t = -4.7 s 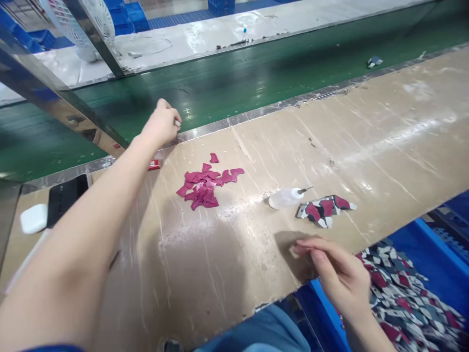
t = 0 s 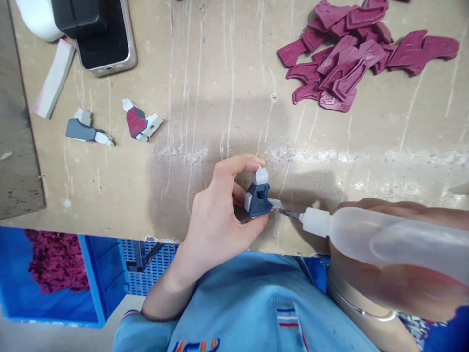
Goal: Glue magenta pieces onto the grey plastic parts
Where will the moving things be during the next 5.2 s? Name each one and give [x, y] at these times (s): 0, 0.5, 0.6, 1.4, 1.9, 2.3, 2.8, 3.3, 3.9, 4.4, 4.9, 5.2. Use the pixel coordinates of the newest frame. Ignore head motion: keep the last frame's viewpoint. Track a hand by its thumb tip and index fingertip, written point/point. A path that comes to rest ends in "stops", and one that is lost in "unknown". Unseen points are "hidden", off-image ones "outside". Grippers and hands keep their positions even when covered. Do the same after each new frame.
grey plastic part: [258, 197] [258, 198] [258, 198] [252, 202] [252, 201] [255, 197] [253, 195] [253, 195] [248, 195] [248, 207] [256, 204] [264, 205]
magenta plastic piece: hidden hidden hidden hidden [338, 100] [286, 218] [240, 239] [262, 196] [251, 196] [246, 211] [255, 207] [258, 210]
left hand: [256, 212]/[257, 172] [260, 210]/[257, 172] [260, 208]/[257, 171] [249, 206]/[251, 175] [251, 206]/[249, 175] [256, 208]/[252, 168] [262, 205]/[246, 166] [256, 203]/[252, 168] [250, 203]/[248, 174] [255, 225]/[243, 190] [252, 207]/[260, 174] [261, 215]/[277, 196]

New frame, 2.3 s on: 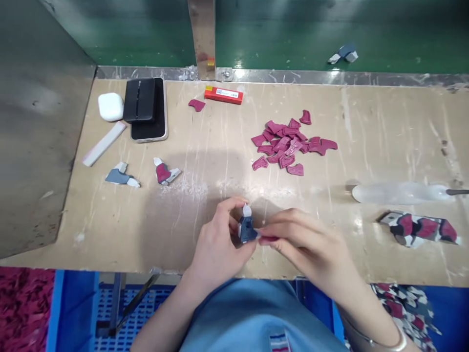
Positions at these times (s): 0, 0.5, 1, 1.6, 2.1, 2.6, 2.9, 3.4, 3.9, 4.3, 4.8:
grey plastic part: [247, 227] [246, 225] [246, 225] [242, 224] [243, 232] [249, 229] [253, 229] [260, 234] [259, 231] stops
magenta plastic piece: [267, 239] [239, 257] [252, 225] [245, 225] [242, 235] [248, 232] [250, 233] [256, 242] [255, 240] stops
left hand: [248, 237]/[244, 205] [253, 234]/[240, 203] [248, 232]/[244, 205] [244, 232]/[242, 209] [248, 245]/[239, 220] [246, 230]/[249, 210] [252, 236]/[260, 222] [263, 243]/[255, 226] [264, 239]/[256, 225] [262, 231]/[254, 218] [266, 239]/[258, 221]
right hand: [269, 233]/[260, 235] [257, 271]/[237, 268] [269, 242]/[246, 234] [255, 237]/[234, 228] [259, 243]/[253, 251] [258, 242]/[264, 259] [254, 241]/[264, 211] [256, 240]/[262, 228] [256, 238]/[260, 228] [255, 240]/[257, 221] [259, 234]/[260, 222]

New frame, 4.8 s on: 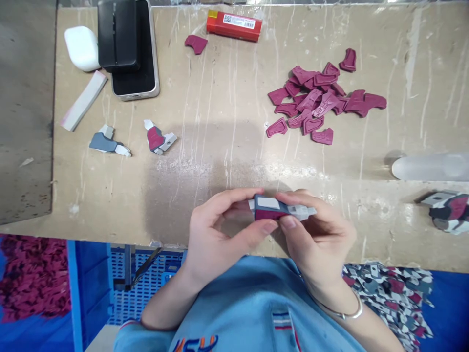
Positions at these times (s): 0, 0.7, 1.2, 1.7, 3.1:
grey plastic part: [276, 208] [282, 215] [277, 243] [278, 244] [267, 244]
magenta plastic piece: [268, 216] [280, 218] [270, 230] [273, 233] [268, 236]
left hand: [280, 218]/[270, 196] [269, 233]/[288, 224] [285, 256]/[277, 225] [296, 262]/[267, 240] [295, 266]/[263, 235]
right hand: [270, 211]/[275, 197] [282, 209]/[267, 206] [279, 250]/[274, 234] [285, 243]/[278, 240] [284, 239]/[274, 251]

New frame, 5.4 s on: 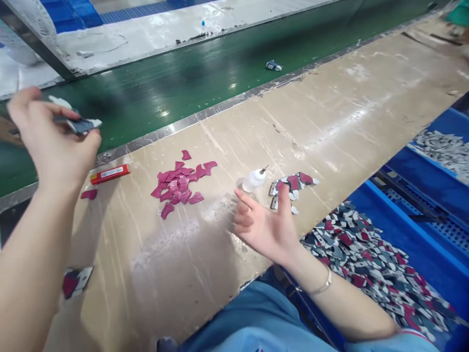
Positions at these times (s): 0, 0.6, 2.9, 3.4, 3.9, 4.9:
translucent glue bottle: [253, 181] [230, 233] hidden hidden [243, 247] [255, 189]
grey plastic part: [79, 122] [176, 274] [177, 270] [178, 270] [179, 274] [181, 273]
magenta plastic piece: [196, 198] [196, 198] [196, 198] [196, 198] [196, 198] [203, 214]
left hand: [103, 126]/[77, 118] [187, 282]/[162, 276] [190, 278]/[166, 275] [191, 279]/[167, 275] [191, 280]/[167, 276] [186, 281]/[171, 276]
right hand: [284, 186]/[233, 204] [213, 248]/[209, 232] unknown

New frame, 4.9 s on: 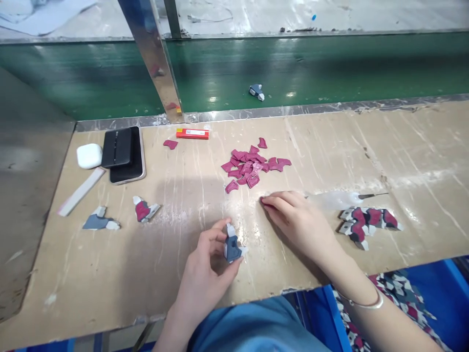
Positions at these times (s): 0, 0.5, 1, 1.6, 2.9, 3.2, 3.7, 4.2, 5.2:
grey plastic part: [232, 246] [233, 244] [231, 245] [230, 246] [231, 252] [233, 253] [232, 258] [243, 250] [247, 248]
magenta plastic piece: [264, 202] [239, 245] [231, 245] [233, 245] [231, 257] [234, 258] [233, 265] [241, 259] [243, 257]
left hand: [234, 255]/[224, 244] [237, 258]/[228, 233] [234, 258]/[230, 235] [236, 264]/[230, 243] [235, 261]/[228, 247] [238, 263]/[235, 247] [241, 272]/[237, 245] [248, 258]/[239, 247] [253, 253]/[241, 251]
right hand: [266, 205]/[261, 205] [255, 253]/[234, 255] [240, 256]/[225, 255] [240, 256]/[228, 262] [239, 261]/[245, 237] [242, 257]/[245, 232] [238, 263]/[229, 242] [246, 256]/[250, 248] [247, 251]/[262, 246]

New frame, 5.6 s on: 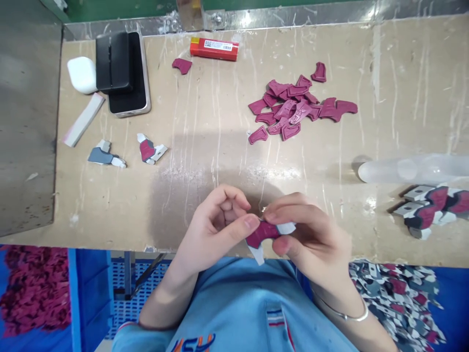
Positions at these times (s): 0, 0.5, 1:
grey plastic part: [265, 234] [275, 246] [339, 236]
magenta plastic piece: [262, 232] [275, 237] hidden
left hand: [277, 219]/[247, 215] [260, 237]/[268, 244] [261, 240]/[264, 223]
right hand: [269, 243]/[262, 225] [275, 270]/[272, 234] [330, 237]/[328, 226]

